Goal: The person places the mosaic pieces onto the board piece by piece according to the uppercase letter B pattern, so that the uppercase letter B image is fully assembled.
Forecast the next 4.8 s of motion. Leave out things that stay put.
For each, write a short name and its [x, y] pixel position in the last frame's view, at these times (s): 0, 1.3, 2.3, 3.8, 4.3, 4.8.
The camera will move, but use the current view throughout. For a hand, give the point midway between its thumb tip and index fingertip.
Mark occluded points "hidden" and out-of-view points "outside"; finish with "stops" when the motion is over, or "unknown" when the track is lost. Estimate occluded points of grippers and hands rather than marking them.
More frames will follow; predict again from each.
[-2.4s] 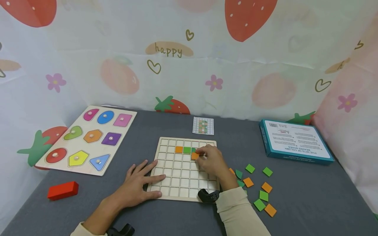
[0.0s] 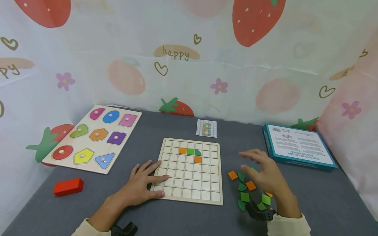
dark green quarter-circle tile: [242, 176] [241, 175] [244, 172] [237, 159] [224, 156] [211, 156]
right hand: [234, 157] [235, 170] [235, 167] [227, 158] [215, 154] [203, 155]

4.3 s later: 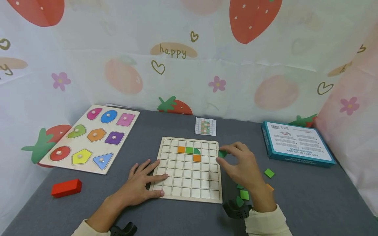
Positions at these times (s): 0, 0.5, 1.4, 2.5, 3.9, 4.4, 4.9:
dark green quarter-circle tile: [223, 154] [209, 155] [199, 162] [197, 164] stops
right hand: [214, 153] [201, 154] [192, 160] [191, 161] [234, 148] [246, 150] [248, 155]

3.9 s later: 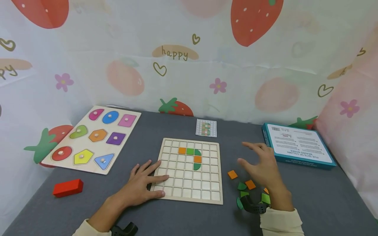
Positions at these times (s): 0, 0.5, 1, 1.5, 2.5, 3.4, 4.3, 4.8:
light green square tile: [253, 170] [253, 170] [253, 170] [254, 169] [258, 162] [247, 153] [224, 150] [209, 150]
right hand: [234, 149] [247, 152] [248, 157] [247, 165] [250, 160] [240, 152] [218, 150] [205, 149]

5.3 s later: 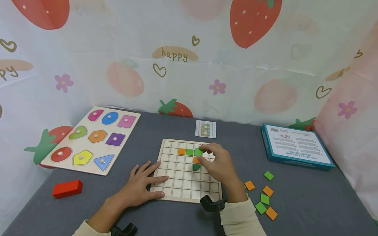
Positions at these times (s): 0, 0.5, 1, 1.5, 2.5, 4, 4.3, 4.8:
light green square tile: [198, 152] [191, 158] [189, 164] stops
right hand: [195, 151] [188, 155] [186, 160] [186, 162] [201, 154] [254, 158] [257, 162] [258, 168]

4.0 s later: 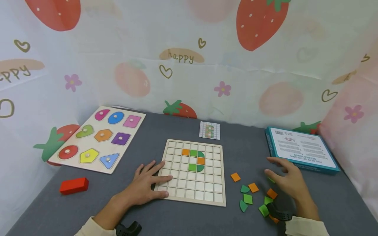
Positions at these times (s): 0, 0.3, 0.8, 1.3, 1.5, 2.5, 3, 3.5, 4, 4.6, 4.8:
light green square tile: [271, 179] [271, 179] [272, 177] [272, 178] [272, 175] [271, 160] [266, 155] [249, 153] [230, 152] [215, 151] [210, 150]
right hand: [258, 161] [261, 164] [262, 170] [262, 174] [262, 171] [260, 156] [255, 152] [240, 151] [222, 150] [208, 149] [204, 149]

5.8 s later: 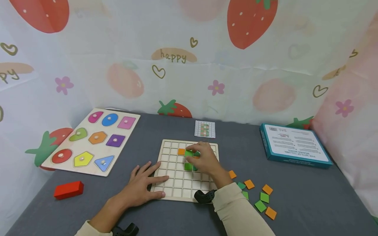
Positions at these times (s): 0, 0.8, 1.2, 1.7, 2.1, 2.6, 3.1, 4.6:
light green square tile: [188, 155] [181, 158] stops
right hand: [184, 151] [177, 154] [177, 154] [179, 153] [188, 151] [208, 153] [220, 155] [226, 171]

